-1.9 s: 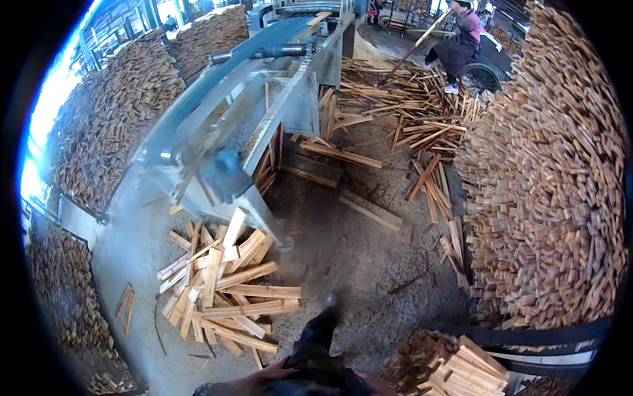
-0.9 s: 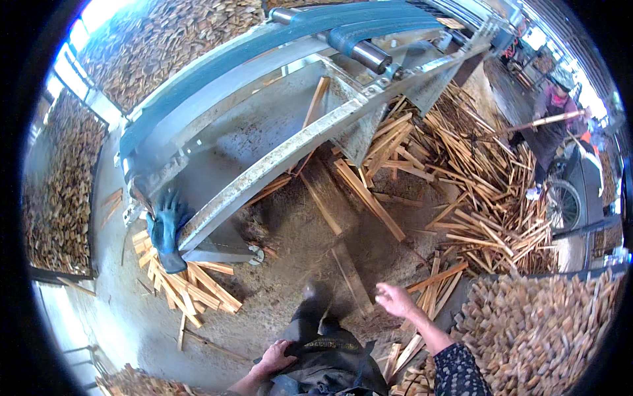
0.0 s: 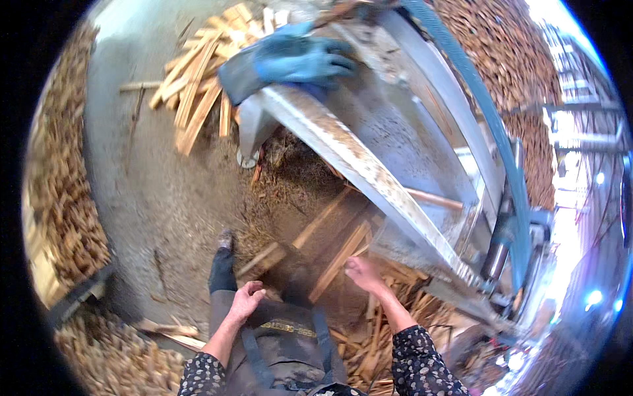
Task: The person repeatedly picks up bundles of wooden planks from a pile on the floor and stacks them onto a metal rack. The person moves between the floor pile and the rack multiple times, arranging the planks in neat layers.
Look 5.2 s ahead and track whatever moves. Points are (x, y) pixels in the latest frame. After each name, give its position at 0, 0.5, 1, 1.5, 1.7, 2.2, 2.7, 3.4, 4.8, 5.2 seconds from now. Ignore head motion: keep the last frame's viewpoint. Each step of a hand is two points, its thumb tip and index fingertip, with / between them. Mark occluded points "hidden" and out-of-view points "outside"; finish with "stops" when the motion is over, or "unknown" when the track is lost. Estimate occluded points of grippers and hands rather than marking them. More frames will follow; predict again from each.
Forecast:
wide plank with dark-stained end: (433, 199) (433, 199) (397, 196) (270, 232) (258, 235) stops
wide pale wooden plank: hidden (348, 142) (348, 142) (348, 142) (348, 142) (346, 147) (293, 215) stops
narrow plank with bark edge: hidden hidden hidden hidden hidden hidden hidden (324, 140) (277, 210) (277, 210)
light wooden plank: hidden hidden hidden hidden hidden hidden hidden hidden (330, 137) (328, 165)
left hand: (263, 291)/(260, 285) (283, 264)/(284, 263) (296, 261)/(298, 260) (285, 252)/(288, 254) (287, 252)/(290, 253) (291, 252)/(295, 253) (292, 250)/(297, 251) stops
right hand: (346, 271)/(348, 259) (406, 215)/(412, 199) (421, 209)/(428, 209) (308, 240)/(311, 239) (324, 220)/(325, 210) (356, 167)/(360, 166) (323, 201)/(326, 185) (327, 158)/(335, 148) (335, 164)/(345, 147) (326, 185)/(334, 173)

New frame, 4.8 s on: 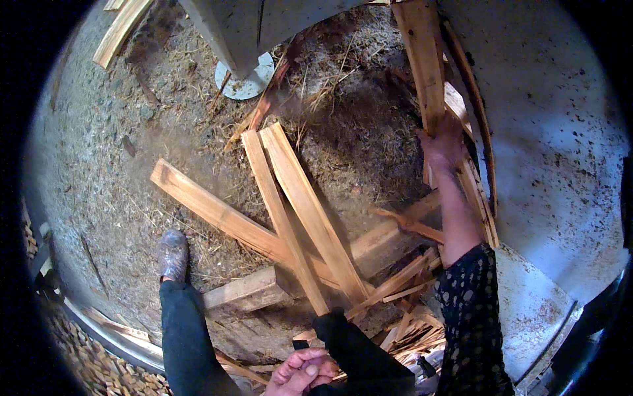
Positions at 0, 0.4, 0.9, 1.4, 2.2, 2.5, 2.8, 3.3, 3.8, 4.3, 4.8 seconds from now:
light wooden plank: (425, 79) (409, 132) (238, 289) stops
long dark bark strip: (477, 109) (477, 109) (477, 109) (417, 147) (400, 285) (394, 378) hidden hidden hidden hidden hidden
thin reddish wooden stick: (410, 226) (410, 226) (410, 226) (410, 226) (380, 319) (402, 375) hidden hidden hidden hidden hidden
pair of knotty planks: (477, 198) (477, 198) (477, 198) (477, 198) (477, 198) (477, 198) (477, 198) (463, 182) (362, 243) (269, 277) (269, 277)
thin bark-faced slat: hidden hidden hidden hidden hidden hidden hidden (436, 127) (436, 127) (350, 102) (347, 173)
left hand: (314, 367)/(323, 355) (314, 372)/(322, 360) (313, 351)/(316, 343) (312, 343)/(316, 337) (308, 350)/(311, 341) (306, 356)/(308, 348) (304, 349)/(305, 341) (303, 341)/(305, 335) (302, 351)/(306, 342) (300, 362)/(305, 350) (281, 357)/(290, 350)
right hand: (419, 133)/(450, 112) (400, 175)/(421, 155) (393, 240)/(410, 211) (438, 211)/(444, 197) (380, 349)/(386, 336) outside/(411, 394) (415, 292)/(428, 274) (471, 233)/(482, 225) (382, 344)/(391, 326) (378, 166)/(393, 142) (379, 238)/(382, 224)

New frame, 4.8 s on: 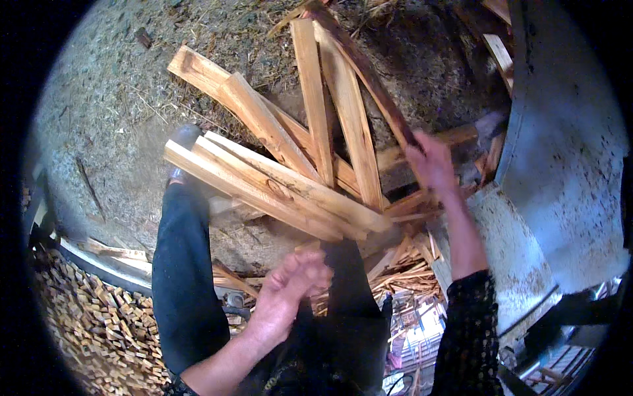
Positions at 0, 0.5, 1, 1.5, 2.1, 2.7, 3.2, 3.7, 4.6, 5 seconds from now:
narrow plank with bark edge: (315, 104) (315, 104) (457, 131) (362, 308) hidden hidden hidden hidden hidden hidden
light wooden plank: (247, 196) (247, 196) (247, 196) (247, 196) (247, 196) (247, 196) (247, 196) (244, 185) (241, 179) (256, 179)
long plank with round knot: (405, 208) (405, 208) (405, 208) (405, 208) (375, 214) (406, 254) (308, 128) (295, 118) stops
thin tan wooden plank: hidden hidden hidden hidden hidden hidden (522, 173) (522, 173) (417, 7) (411, 105)
left hand: (313, 266)/(320, 259) (286, 275)/(291, 265) (290, 275)/(295, 266) (284, 274)/(288, 265) (276, 288)/(277, 280) (282, 278)/(284, 270) (236, 213)/(238, 215) (222, 187)/(238, 185) (272, 203)/(254, 193) (273, 193)/(273, 189)
right hand: (407, 153)/(410, 141) (342, 184)/(355, 164) (426, 159)/(431, 148) (361, 291)/(370, 280) (341, 224)/(345, 223) (360, 299)/(362, 291) (352, 174)/(356, 166) (338, 157)/(343, 150) (441, 48)/(455, 33) (406, 130)/(416, 105)

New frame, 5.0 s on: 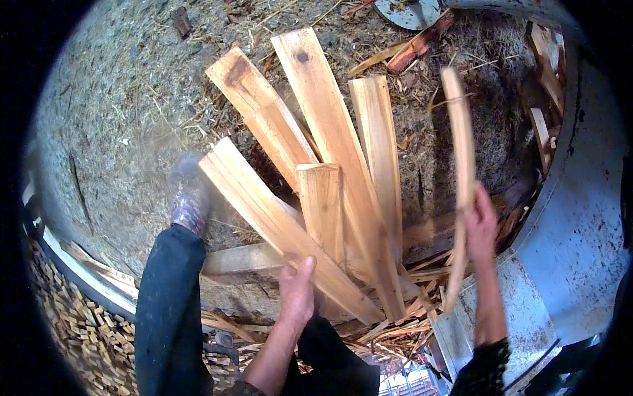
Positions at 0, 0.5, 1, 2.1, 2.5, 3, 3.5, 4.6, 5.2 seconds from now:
light wooden plank: (287, 236) (290, 193) hidden hidden hidden hidden hidden hidden hidden
thin tan wooden plank: (463, 178) (390, 201) hidden hidden hidden hidden hidden hidden hidden
bundle of wooden planks: (326, 198) (331, 193) (359, 268) outside outside hidden hidden hidden hidden
left hand: (311, 259)/(306, 252) (327, 258)/(317, 231) (328, 309)/(345, 287) outside/(330, 365) (266, 390)/(279, 323) unknown
right hand: (461, 208)/(472, 182) (410, 228)/(398, 201) (423, 354)/(431, 283) outside/(416, 316) outside/(382, 335) unknown

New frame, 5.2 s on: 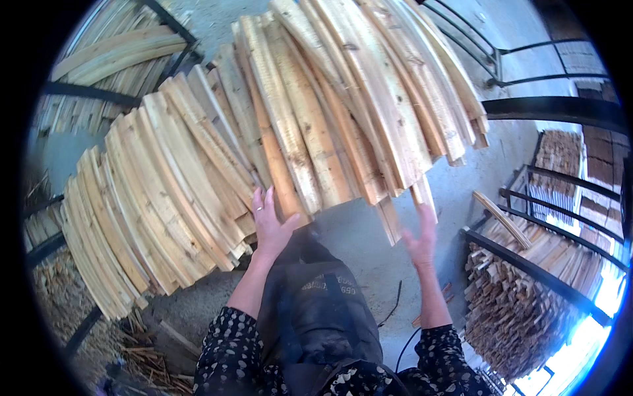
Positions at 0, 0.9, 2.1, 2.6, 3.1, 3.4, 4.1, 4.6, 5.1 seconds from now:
long flat wooden slat: (386, 213) (324, 168) (448, 216) (459, 246) (470, 257) (468, 247) (470, 129) (452, 86) (431, 64)
long narrow wooden slat: (423, 198) (423, 198) (463, 306) (490, 251) (491, 259) (484, 247) (485, 127) (466, 83) (444, 66)
left hand: (295, 215)/(271, 190) (359, 227)/(354, 213) (454, 262)/(452, 258) (466, 288)/(460, 282) (481, 291)/(476, 290) (484, 266)/(477, 265) (463, 162)/(457, 164) (467, 172)/(460, 172) (459, 180)/(451, 179)
right hand: (404, 224)/(423, 203) (391, 251)/(395, 233) (456, 349)/(451, 338) (477, 289)/(472, 278) (486, 312)/(485, 294) (484, 283)/(481, 273) (493, 150)/(479, 143) (476, 108)/(463, 102) (447, 71)/(433, 71)

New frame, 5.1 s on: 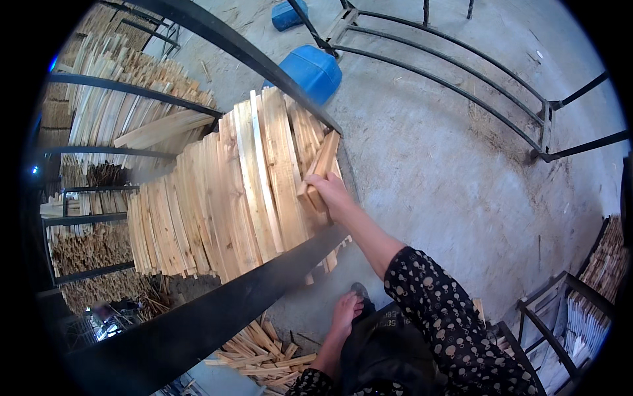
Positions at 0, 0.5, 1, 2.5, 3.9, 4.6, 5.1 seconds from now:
long flat wooden slat: (316, 170) (321, 179) (318, 186) (313, 165) (311, 184) (292, 242) (292, 242)
long narrow wooden slat: (326, 172) (329, 180) (334, 181) (322, 164) (322, 184) (288, 239) (288, 239)
left hand: (354, 297)/(356, 293) (357, 296)/(359, 292) (260, 313)/(251, 299) (269, 309)/(249, 259) (281, 313)/(264, 258) (330, 309)/(310, 286) (306, 363)/(304, 357)
right hand: (312, 183)/(317, 179) (308, 193)/(317, 187) (321, 215)/(333, 201) (299, 184)/(310, 183) (299, 218)/(314, 201) (395, 295)/(395, 292) (290, 352)/(296, 339)

